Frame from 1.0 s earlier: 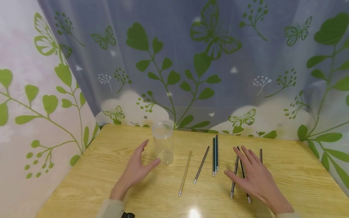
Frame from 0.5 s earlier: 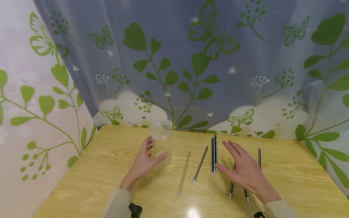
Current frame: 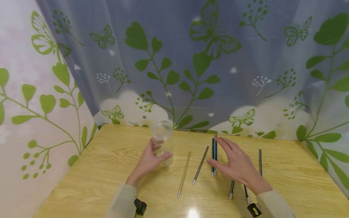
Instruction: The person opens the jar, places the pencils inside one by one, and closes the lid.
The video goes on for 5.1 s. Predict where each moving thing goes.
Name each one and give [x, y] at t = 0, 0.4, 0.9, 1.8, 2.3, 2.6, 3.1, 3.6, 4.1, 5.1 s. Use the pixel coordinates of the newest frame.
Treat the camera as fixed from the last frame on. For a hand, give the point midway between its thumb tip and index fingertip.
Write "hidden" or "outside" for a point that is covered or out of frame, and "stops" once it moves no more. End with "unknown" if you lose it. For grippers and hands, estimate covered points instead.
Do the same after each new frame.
clear plastic jar: [163, 145] [166, 152] [170, 156] [169, 156] [170, 156] stops
translucent round jar lid: [162, 130] [165, 137] [169, 141] [169, 140] [169, 140] [169, 140] stops
left hand: [166, 143] [170, 148] [173, 153] stops
right hand: [210, 146] [202, 143] [184, 140] [166, 140] stops

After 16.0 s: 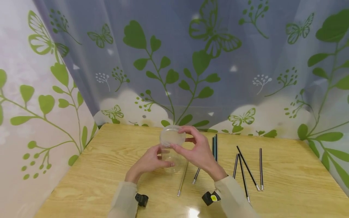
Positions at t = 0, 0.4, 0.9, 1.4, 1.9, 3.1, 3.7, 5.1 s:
translucent round jar lid: [174, 137] [178, 139] [183, 144] [190, 149] [196, 157] [191, 198] [183, 198] [184, 196]
right hand: [176, 138] [181, 143] [185, 148] [192, 154] [198, 162] [195, 197] [184, 197] [191, 161]

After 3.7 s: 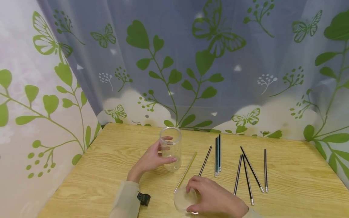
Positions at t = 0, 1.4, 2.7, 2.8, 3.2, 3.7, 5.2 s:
yellow pencil: [185, 172] [185, 172] [207, 168] [209, 168] [209, 166] [215, 155] [212, 120]
black pencil: [204, 165] [204, 165] [213, 165] stops
right hand: [186, 198] [194, 162] [203, 152] [203, 152] [204, 148] [214, 138] [223, 106]

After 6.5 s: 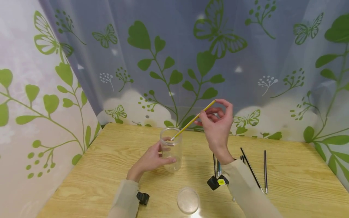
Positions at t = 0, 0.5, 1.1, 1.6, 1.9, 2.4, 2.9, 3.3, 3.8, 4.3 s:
yellow pencil: [193, 121] [180, 133] [176, 142] [173, 147] stops
right hand: [206, 107] [190, 116] [180, 124] [174, 133] [174, 135] [175, 131] [190, 131] [201, 135] [212, 143] [219, 150]

